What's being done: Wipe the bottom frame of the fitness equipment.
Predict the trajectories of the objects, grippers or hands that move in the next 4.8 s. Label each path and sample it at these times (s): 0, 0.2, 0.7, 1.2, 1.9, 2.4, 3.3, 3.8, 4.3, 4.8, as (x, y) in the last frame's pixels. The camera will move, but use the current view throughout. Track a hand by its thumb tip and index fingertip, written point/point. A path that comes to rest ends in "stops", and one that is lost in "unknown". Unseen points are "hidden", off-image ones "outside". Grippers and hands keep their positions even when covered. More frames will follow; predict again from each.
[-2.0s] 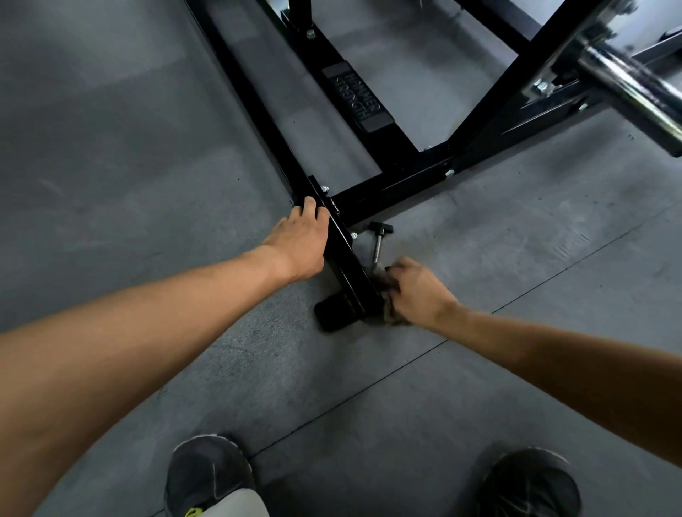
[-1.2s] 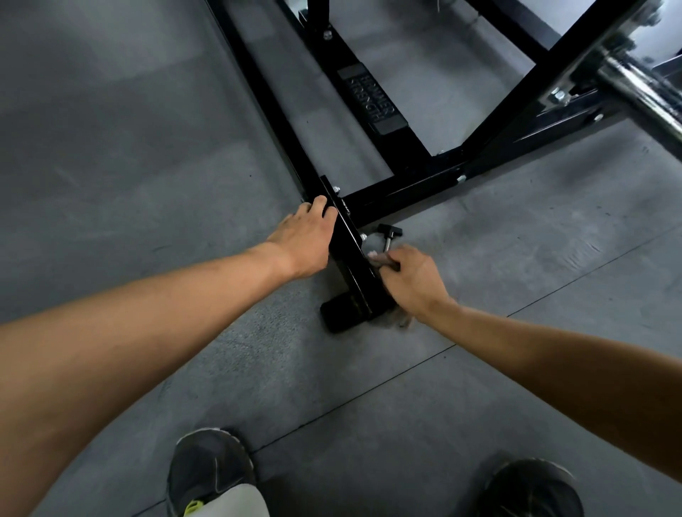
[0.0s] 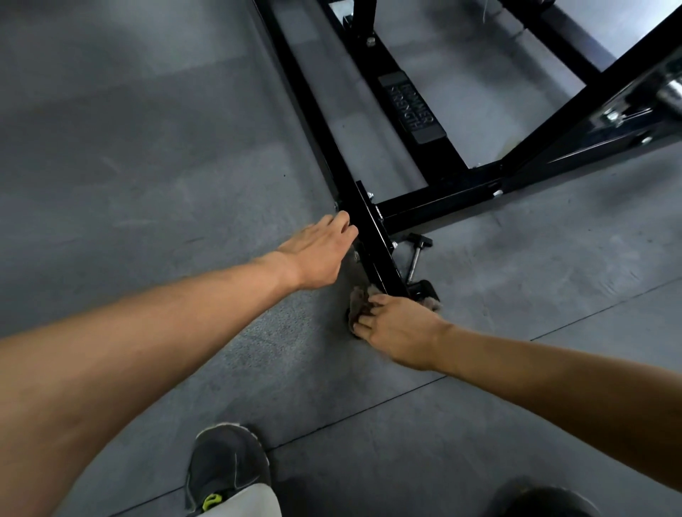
gray-brown cleaning cloth: (375, 301) (373, 298) (368, 302) (360, 193) (368, 188) (343, 162) (337, 151) (341, 153) (344, 156) (348, 159)
left hand: (332, 253)/(346, 238) (335, 245)/(348, 230) (341, 238)/(356, 223) (339, 208)/(341, 193) (324, 177)/(329, 169) (296, 181)/(301, 165) (307, 152)/(311, 129) (310, 153)/(321, 128) (314, 156)/(324, 135) (323, 169)/(325, 137)
right hand: (375, 330)/(351, 312) (358, 321)/(336, 300) (358, 331)/(345, 327) (375, 210)/(360, 200) (325, 214)/(317, 191) (320, 204)/(316, 192) (327, 186)/(315, 149) (324, 175)/(344, 163) (324, 177)/(333, 146) (344, 201)/(349, 171)

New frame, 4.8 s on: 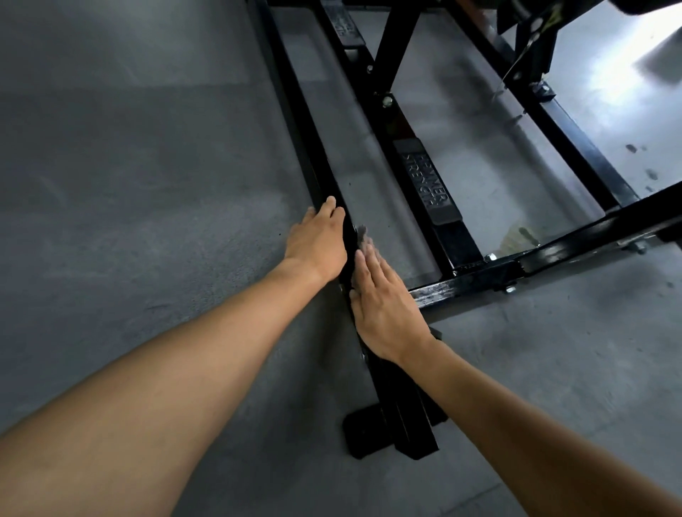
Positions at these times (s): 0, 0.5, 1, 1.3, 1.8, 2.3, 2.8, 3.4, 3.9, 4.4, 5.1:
gray-brown cleaning cloth: (364, 239) (404, 273) (500, 258) (500, 264) (478, 212) (468, 153) (464, 153) (469, 182) (450, 232) (437, 201) (457, 216)
left hand: (332, 243)/(337, 205) (399, 260)/(400, 232) (528, 219)/(522, 211) (518, 211)/(507, 204) (501, 174)/(475, 175) (489, 134)/(472, 118) (493, 119)/(477, 118) (476, 136)/(476, 151) (462, 179)/(467, 178) (436, 171)/(445, 168) (432, 183)/(443, 186)
right hand: (356, 288)/(363, 251) (422, 260)/(405, 256) (529, 209)/(508, 212) (527, 245)/(525, 246) (482, 195)/(483, 202) (496, 165)/(481, 160) (496, 152)/(481, 139) (492, 168)/(488, 172) (459, 221)/(467, 230) (444, 196)/(462, 193) (443, 221)/(459, 219)

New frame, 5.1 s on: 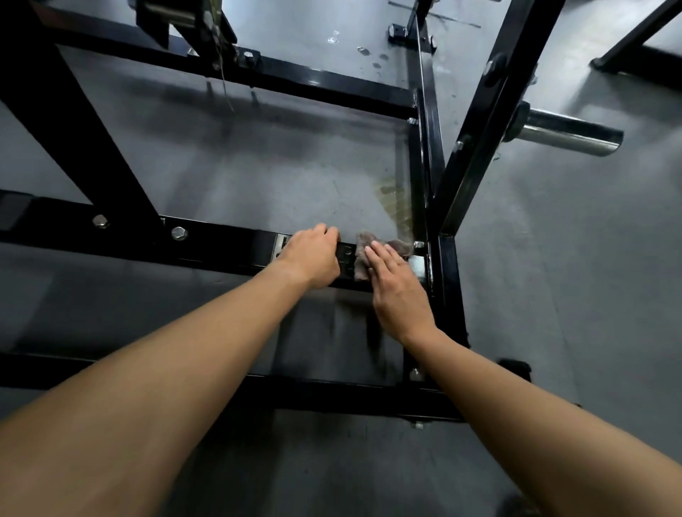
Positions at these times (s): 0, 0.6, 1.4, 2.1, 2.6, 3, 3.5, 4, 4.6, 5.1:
gray-brown cleaning cloth: (375, 254) (371, 240) (398, 268) (335, 262) (292, 252) (247, 245) (221, 244) (191, 230) (178, 232) (203, 244)
left hand: (329, 256)/(332, 243) (331, 255)/(325, 247) (312, 260)/(317, 233) (246, 271)/(247, 240) (192, 270)/(204, 243) (147, 268)/(165, 247) (137, 264)/(164, 248) (125, 259)/(162, 261) (114, 247)/(140, 257) (133, 243)/(157, 248)
right hand: (377, 272)/(374, 251) (381, 242)/(381, 250) (391, 295)/(392, 282) (332, 282)/(328, 269) (279, 275)/(280, 253) (250, 279)/(233, 249) (227, 281)/(204, 252) (188, 231)/(171, 221) (183, 256)/(168, 239) (201, 264)/(199, 244)

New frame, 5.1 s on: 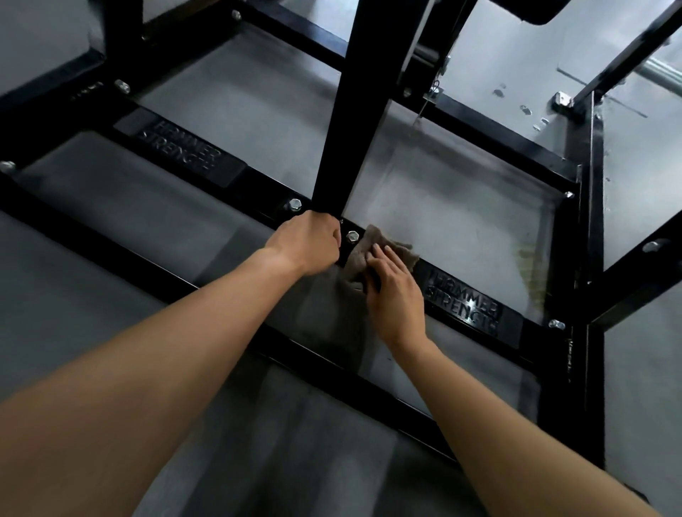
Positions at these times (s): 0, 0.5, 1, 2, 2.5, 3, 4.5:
gray-brown cleaning cloth: (373, 256) (380, 245) (382, 246) (384, 245) (391, 258) (425, 274) (484, 306)
left hand: (329, 237)/(342, 247) (344, 242)/(341, 242) (355, 244)/(356, 225) (362, 247)/(361, 224) (360, 262)/(360, 247) (389, 282)/(390, 261) (444, 312)/(441, 284)
right hand: (367, 273)/(368, 254) (383, 263)/(376, 243) (392, 269)/(388, 250) (375, 268)/(372, 255) (384, 292)/(387, 266) (444, 304)/(433, 271) (506, 308)/(497, 316)

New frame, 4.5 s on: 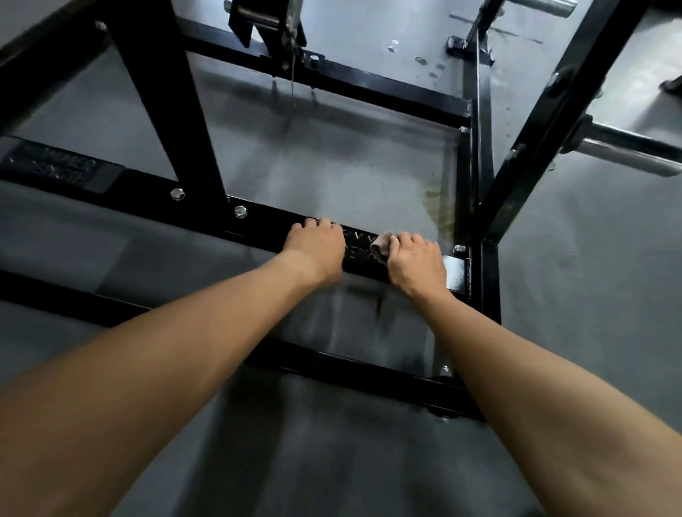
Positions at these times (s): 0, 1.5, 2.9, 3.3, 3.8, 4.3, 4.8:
gray-brown cleaning cloth: (384, 247) (333, 353) (420, 366) (354, 360) (289, 353) (226, 341) (172, 328)
left hand: (336, 259)/(332, 235) (259, 296)/(266, 284) (359, 341)/(360, 333) (323, 322)/(332, 314) (256, 306)/(268, 297) (169, 290)/(183, 278) (100, 276)/(105, 270)
right hand: (398, 243)/(401, 254) (308, 339)/(324, 351) (365, 354)/(370, 366) (347, 363)/(351, 361) (281, 376)/(289, 331) (227, 365)/(227, 318) (161, 349)/(182, 305)

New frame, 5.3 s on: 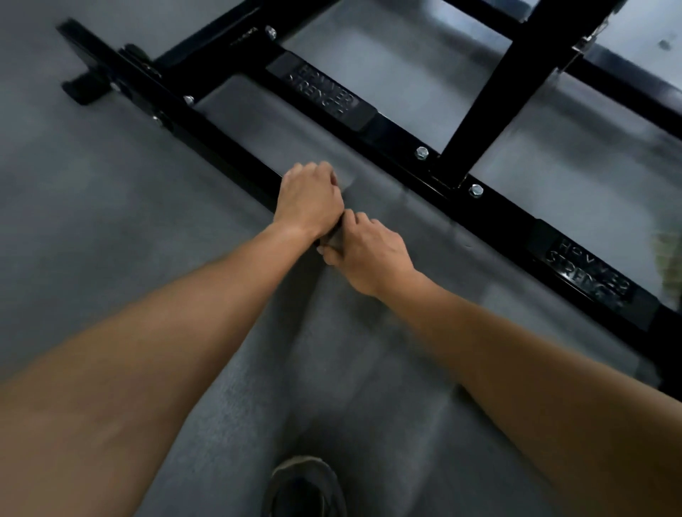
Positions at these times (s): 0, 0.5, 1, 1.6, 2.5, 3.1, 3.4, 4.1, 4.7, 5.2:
gray-brown cleaning cloth: (335, 239) (348, 225) (340, 222) (332, 209) (311, 178) (316, 196) (319, 224) (294, 209) (229, 160) (183, 122)
left hand: (327, 183)/(331, 184) (325, 182)/(323, 188) (328, 175)/(325, 178) (297, 148)/(308, 146) (273, 146)/(282, 151) (265, 180)/(261, 197) (274, 212)/(274, 225) (289, 190)/(299, 196) (219, 141)/(224, 148) (181, 111)/(191, 129)
right hand: (322, 246)/(346, 233) (349, 199)/(347, 231) (340, 183)/(344, 220) (318, 166)/(318, 193) (300, 155)/(292, 139) (314, 145)/(311, 146) (317, 184)/(331, 172) (297, 204)/(290, 194) (234, 171)/(235, 149) (191, 146)/(194, 119)

